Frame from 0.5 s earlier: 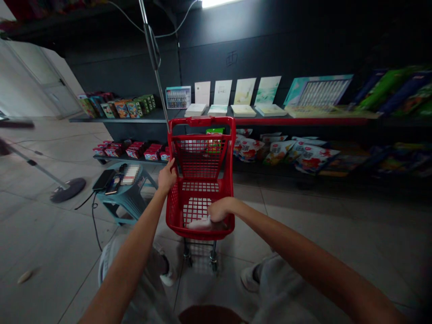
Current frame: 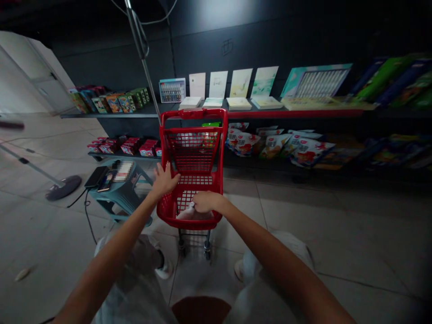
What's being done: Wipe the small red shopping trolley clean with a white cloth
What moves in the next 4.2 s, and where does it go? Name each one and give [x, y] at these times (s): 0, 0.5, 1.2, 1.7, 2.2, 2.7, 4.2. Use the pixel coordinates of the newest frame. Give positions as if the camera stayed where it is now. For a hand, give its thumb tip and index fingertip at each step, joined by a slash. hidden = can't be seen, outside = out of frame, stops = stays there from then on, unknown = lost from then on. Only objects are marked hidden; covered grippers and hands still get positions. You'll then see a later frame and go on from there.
small red shopping trolley: [192, 175] [192, 171] [202, 166] [208, 165] [206, 162] [206, 159] [198, 159]
white cloth: hidden hidden [183, 202] [182, 195] [177, 205] [174, 201] [181, 195]
left hand: [177, 176]/[172, 163] [193, 206]/[186, 213] [179, 195]/[174, 201] [171, 183]/[172, 186] [177, 195]/[179, 186] [176, 193]/[176, 183] [187, 208]/[189, 194]

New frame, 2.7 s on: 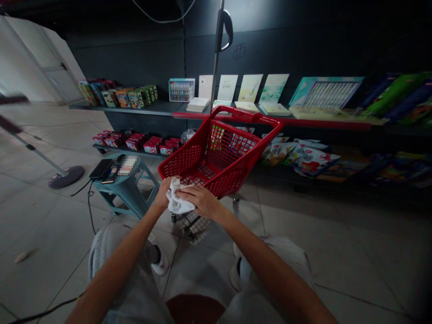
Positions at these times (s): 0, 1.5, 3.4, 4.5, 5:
white cloth: [179, 198] [187, 193] [227, 166] [257, 160] [228, 176]
left hand: [181, 191]/[181, 181] [190, 207]/[194, 194] [194, 183]/[187, 190] stops
right hand: [189, 205]/[176, 196] [196, 207]/[187, 191] [215, 175]/[212, 171] [257, 160]/[253, 162] unknown

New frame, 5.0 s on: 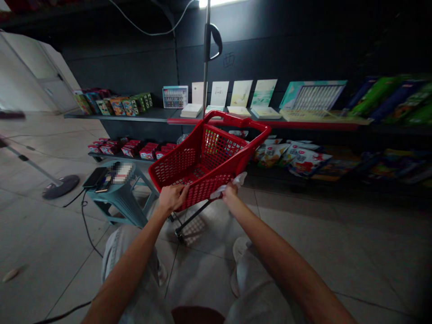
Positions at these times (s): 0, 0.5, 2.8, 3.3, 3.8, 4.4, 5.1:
white cloth: [222, 181] [190, 201] [203, 203] [192, 197] [195, 198] [184, 184] [203, 179]
left hand: [188, 188]/[183, 196] [189, 188]/[183, 196] [185, 188]/[178, 193] [186, 187]/[180, 193] [188, 189]/[182, 194] [183, 194]/[180, 192] [180, 192]/[180, 183]

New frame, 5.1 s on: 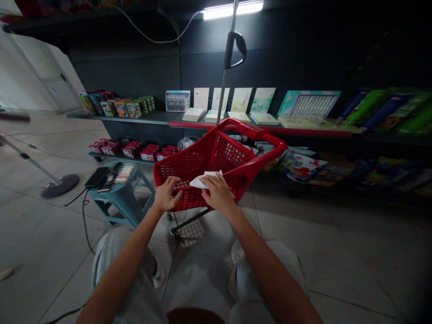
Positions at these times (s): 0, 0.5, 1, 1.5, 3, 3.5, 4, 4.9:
small red shopping trolley: [212, 167] [221, 170] [229, 175] [233, 178] [216, 170] [212, 168] [209, 168] [208, 168]
white cloth: [205, 180] [190, 197] [191, 198] [194, 197] [243, 170] [231, 169] [226, 167] [221, 169]
left hand: [182, 192]/[182, 183] [189, 200]/[192, 195] [190, 201]/[191, 197] [191, 203]/[195, 198] [181, 183]/[182, 184] [186, 182]/[188, 172] [161, 171]/[183, 160] [192, 191]/[190, 174]
right hand: [205, 190]/[198, 181] [226, 179]/[197, 172] [229, 185]/[196, 180] [232, 186]/[200, 181] [251, 173]/[241, 163] [236, 175]/[229, 163] [229, 173]/[224, 163] [225, 177]/[218, 167]

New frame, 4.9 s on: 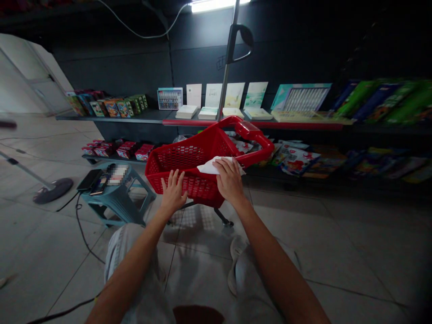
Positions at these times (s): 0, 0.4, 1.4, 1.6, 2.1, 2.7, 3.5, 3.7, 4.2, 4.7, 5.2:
small red shopping trolley: [201, 166] [201, 165] [202, 165] [202, 165] [201, 164] [199, 162] [196, 161] [197, 161] [191, 160] [188, 158] [183, 158]
white cloth: [215, 167] [211, 168] [209, 169] [223, 165] [229, 156] [217, 157] [231, 147] [228, 149] [208, 159] [193, 158] [232, 113]
left hand: [186, 189]/[184, 172] [186, 191]/[184, 172] [185, 190]/[186, 172] [185, 191]/[186, 172] [187, 186]/[185, 167] [178, 181]/[177, 162] [174, 176]/[173, 157] [173, 176]/[170, 157] [189, 181]/[180, 159] [196, 184]/[173, 162] [185, 183]/[166, 161]
right hand: [219, 174]/[212, 164] [217, 176]/[209, 166] [220, 182]/[208, 169] [236, 181]/[224, 166] [234, 169]/[228, 155] [211, 167]/[209, 156] [237, 155]/[232, 145] [234, 156]/[228, 147] [215, 165]/[210, 158] [204, 166]/[198, 159] [243, 117]/[247, 101]

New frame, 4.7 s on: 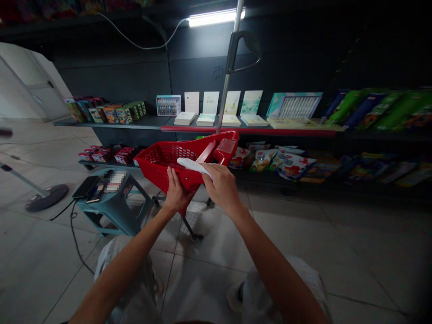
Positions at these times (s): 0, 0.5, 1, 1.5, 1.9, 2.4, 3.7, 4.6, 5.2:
white cloth: [193, 166] [230, 121] [215, 143] [210, 147] [221, 144] [222, 146] [221, 147] [221, 148] [198, 157]
left hand: [195, 191]/[173, 169] [184, 190]/[166, 168] [178, 189]/[160, 168] [173, 189]/[159, 167] [166, 190]/[162, 173] [96, 203]/[89, 197] [99, 202]/[95, 197] [196, 182]/[196, 169] [195, 173]/[191, 170]
right hand: [204, 174]/[197, 166] [241, 126]/[244, 110] [215, 150]/[210, 145] [218, 154]/[210, 146] [224, 152]/[220, 143] [225, 153]/[221, 143] [226, 154]/[222, 144] [224, 155]/[220, 145] [203, 170]/[191, 158]

